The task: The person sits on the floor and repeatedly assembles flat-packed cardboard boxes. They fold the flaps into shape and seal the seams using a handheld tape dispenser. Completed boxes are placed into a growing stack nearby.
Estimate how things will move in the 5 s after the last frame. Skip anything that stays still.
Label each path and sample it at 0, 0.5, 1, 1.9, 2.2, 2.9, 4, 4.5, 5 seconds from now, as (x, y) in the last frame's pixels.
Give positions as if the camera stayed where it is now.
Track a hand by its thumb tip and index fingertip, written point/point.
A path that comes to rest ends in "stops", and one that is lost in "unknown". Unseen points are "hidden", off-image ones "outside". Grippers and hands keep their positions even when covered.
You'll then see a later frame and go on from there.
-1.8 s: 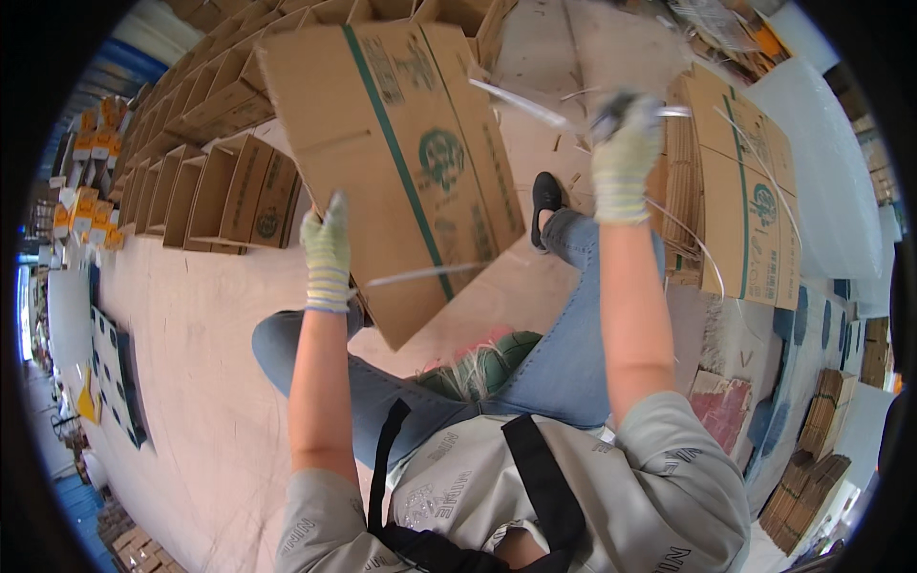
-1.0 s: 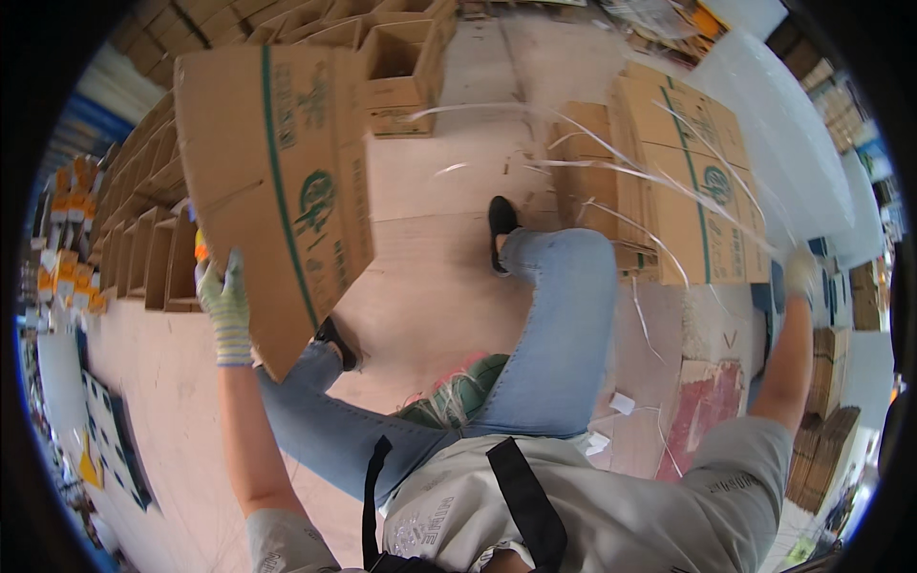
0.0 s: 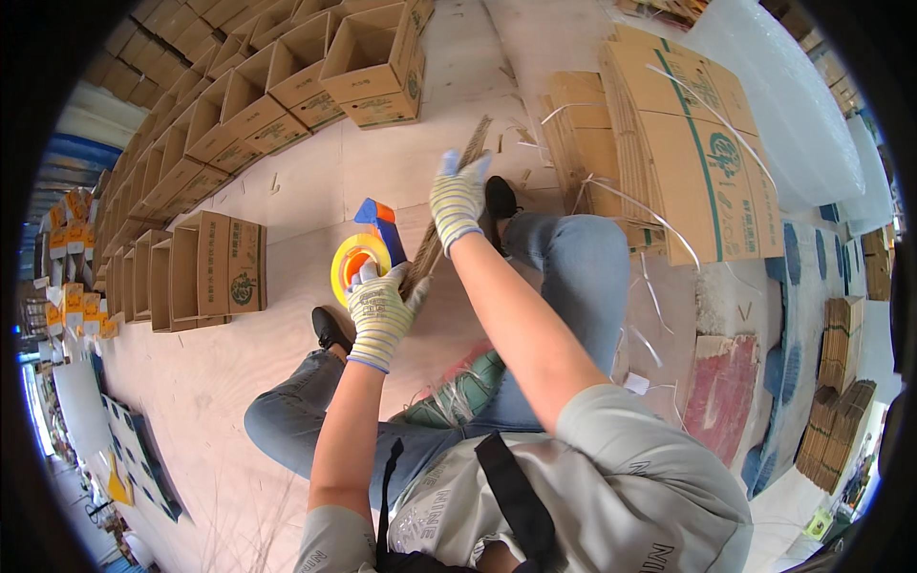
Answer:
blue and orange tape dispenser with yellow roll: (368, 255) (390, 288) (253, 308) (269, 303) (264, 200) (309, 250) (343, 261) (343, 273) (349, 276)
brown cardboard box with green print: (441, 215) (442, 243) (368, 237) (361, 253) (371, 250) (381, 261) (384, 264) (381, 261) (380, 258)
left hand: (422, 286)/(403, 268) (425, 328)/(406, 307) (289, 289)/(280, 308) (301, 289)/(297, 294) (322, 226)/(297, 217) (342, 279)/(341, 270) (359, 276)/(335, 273) (318, 262)/(325, 282) (332, 265)/(327, 280)
right hand: (453, 148)/(489, 153) (468, 141)/(467, 150) (423, 173)/(429, 152) (375, 294)/(385, 252) (374, 295)/(386, 252) (370, 235)/(364, 213) (403, 193)/(408, 186) (398, 185)/(406, 181) (338, 209)/(365, 234)

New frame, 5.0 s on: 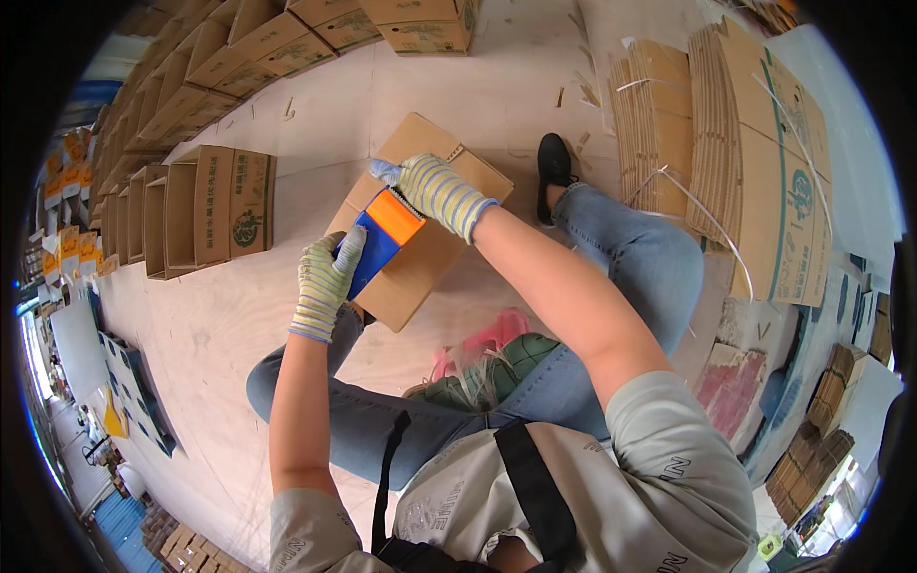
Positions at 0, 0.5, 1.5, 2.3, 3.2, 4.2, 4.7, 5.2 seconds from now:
blue and orange tape dispenser with yellow roll: (378, 241) (405, 208) (338, 325) (386, 336) (336, 329) (309, 232) (296, 255) (239, 282)
brown cardboard box with green print: (418, 222) (418, 222) (394, 247) (389, 243) (395, 209) (390, 193) (372, 250) (209, 213)
left hand: (360, 230)/(350, 240) (395, 204)/(380, 225) (321, 330)/(322, 338) (382, 299)/(375, 302) (308, 350)/(313, 339) (333, 221)/(332, 224) (287, 256)/(293, 275) (232, 303)/(251, 311)
right hand: (373, 161)/(402, 191) (478, 117)/(487, 124) (382, 174)/(387, 142) (397, 188)/(417, 143) (321, 247)/(355, 268) (468, 147)/(459, 151) (425, 224)/(447, 203) (261, 175)/(278, 170)

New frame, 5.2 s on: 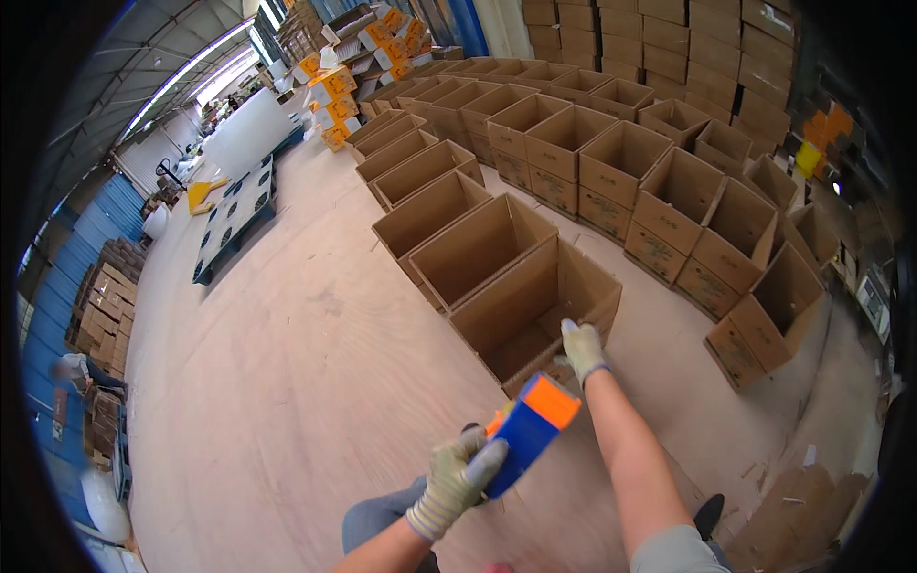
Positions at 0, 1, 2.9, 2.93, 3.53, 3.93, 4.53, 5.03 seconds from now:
blue and orange tape dispenser with yellow roll: (527, 433) (602, 456) (581, 551) (578, 553) (575, 562) (524, 475) (555, 485) (677, 415)
brown cardboard box with green print: (537, 315) (492, 270) stops
brown cardboard box with green print: hidden hidden (638, 558) (637, 558) (649, 559) (649, 526) (651, 510) (642, 517)
left hand: (505, 442)/(501, 457) (565, 468)/(576, 442) outside/(577, 565) outside/(572, 566) outside (575, 493)/(555, 489) (604, 504)/(593, 489) (653, 471)/(656, 453)

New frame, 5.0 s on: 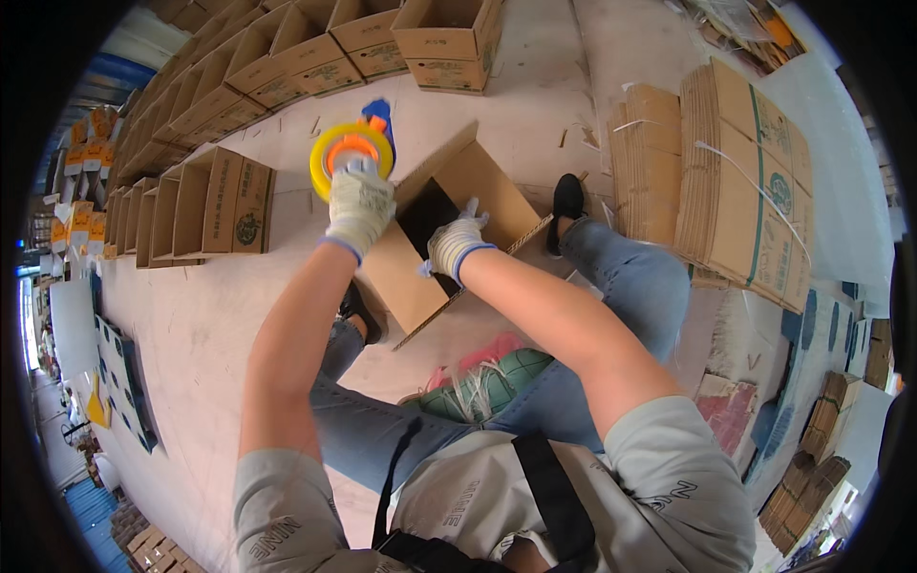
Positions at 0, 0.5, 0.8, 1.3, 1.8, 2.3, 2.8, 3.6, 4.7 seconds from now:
blue and orange tape dispenser with yellow roll: (354, 150) (362, 217) (357, 216) (399, 252) (373, 262) (394, 267) (420, 244) (436, 242) (346, 354)
brown cardboard box with green print: (444, 236) (446, 251) (446, 242) (445, 240) (447, 242) (451, 240) (451, 240) (422, 239) (420, 248)
left hand: (385, 198)/(375, 186) (401, 265)/(394, 243) (390, 250)/(387, 244) (386, 301)/(404, 267) (355, 253)/(370, 261) (368, 259)/(376, 270) (406, 245)/(401, 262) (423, 247)/(410, 268) (382, 329)/(374, 333)
right hand: (423, 270)/(452, 244) (459, 266)/(458, 243) (460, 181)/(489, 153) (476, 170)/(486, 162) (483, 164)/(488, 166) (442, 171)/(448, 188) (496, 108)/(514, 117) (444, 165)/(456, 166) (360, 262)/(354, 230)

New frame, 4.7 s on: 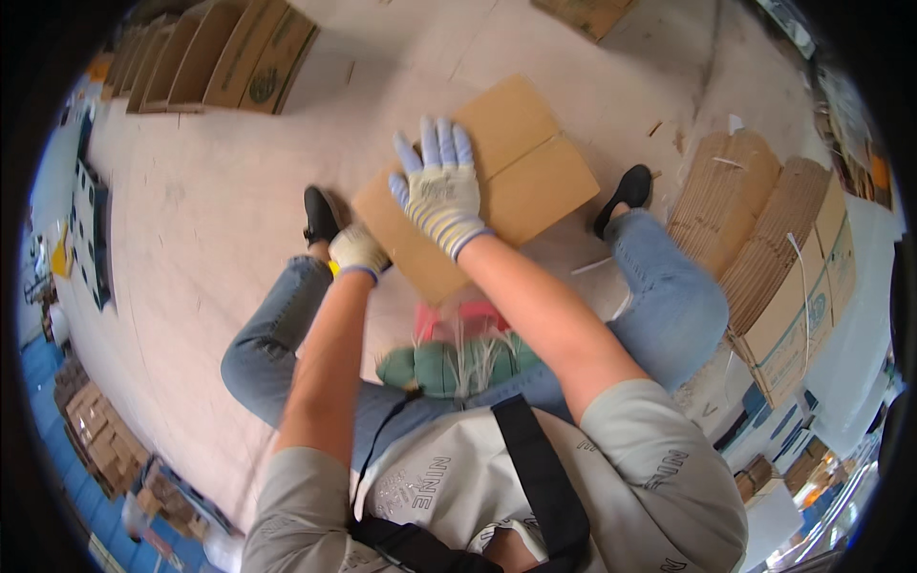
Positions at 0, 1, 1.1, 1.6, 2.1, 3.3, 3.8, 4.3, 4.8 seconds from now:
blue and orange tape dispenser with yellow roll: (335, 266) (383, 162) (406, 197) (386, 266) (318, 254) (356, 167) (302, 225) (418, 243) (510, 249)
brown cardboard box with green print: (476, 186) (480, 165) (504, 161) (521, 161) (521, 161) (461, 163) (306, 51) stops
brown cardboard box with green print: (805, 294) (805, 294) (805, 294) (805, 294) (805, 294) (805, 294) (805, 294) (802, 288) (805, 260)
left hand: (384, 249)/(373, 249) (400, 171)/(369, 172) (404, 194)/(371, 195) (357, 300)/(342, 272) (308, 250)/(287, 265) (330, 151)/(337, 159) (272, 237)/(292, 210) (379, 252)/(402, 230) (495, 238)/(499, 200)
right hand: (393, 175)/(399, 133) (609, 135)/(570, 130) (562, 116)/(575, 107) (448, 136)/(421, 203) (655, 101)/(655, 104) (510, 152)/(525, 145) (444, 81)/(461, 64) (731, 290)/(759, 312) (791, 220)/(811, 200)

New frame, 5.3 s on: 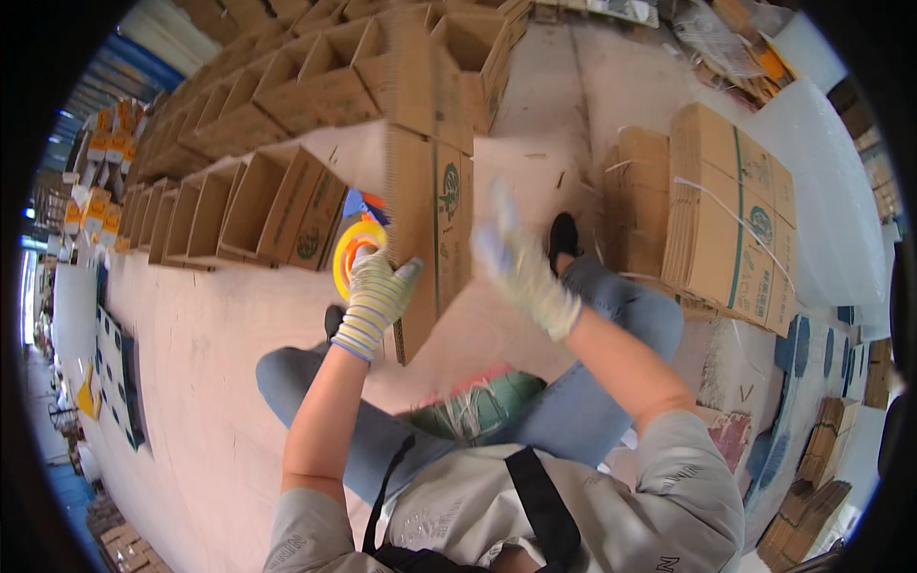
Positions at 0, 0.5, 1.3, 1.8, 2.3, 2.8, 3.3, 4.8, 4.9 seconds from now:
blue and orange tape dispenser with yellow roll: (361, 241) (389, 301) (347, 313) (346, 187) (380, 241) (399, 193) (409, 188) (413, 298) (419, 295)
brown cardboard box with green print: (430, 193) (452, 268) (437, 269) (441, 273) (451, 279) (454, 278) (458, 281) (464, 274) (464, 274)
left hand: (421, 261)/(411, 239) (429, 324)/(415, 316) (406, 302)/(393, 303) (388, 236)/(373, 219) (414, 286)/(416, 264) (460, 218)/(438, 210) (436, 225)/(440, 210) (398, 283)/(395, 298) (405, 282)/(399, 296)
right hand: (478, 239)/(491, 195) (489, 165)/(508, 171) (432, 301)/(439, 252) (432, 307)/(447, 271) (457, 326)/(452, 296) (482, 225)/(511, 213) (491, 229)/(501, 214) (430, 223)/(446, 254) (432, 224)/(448, 252)

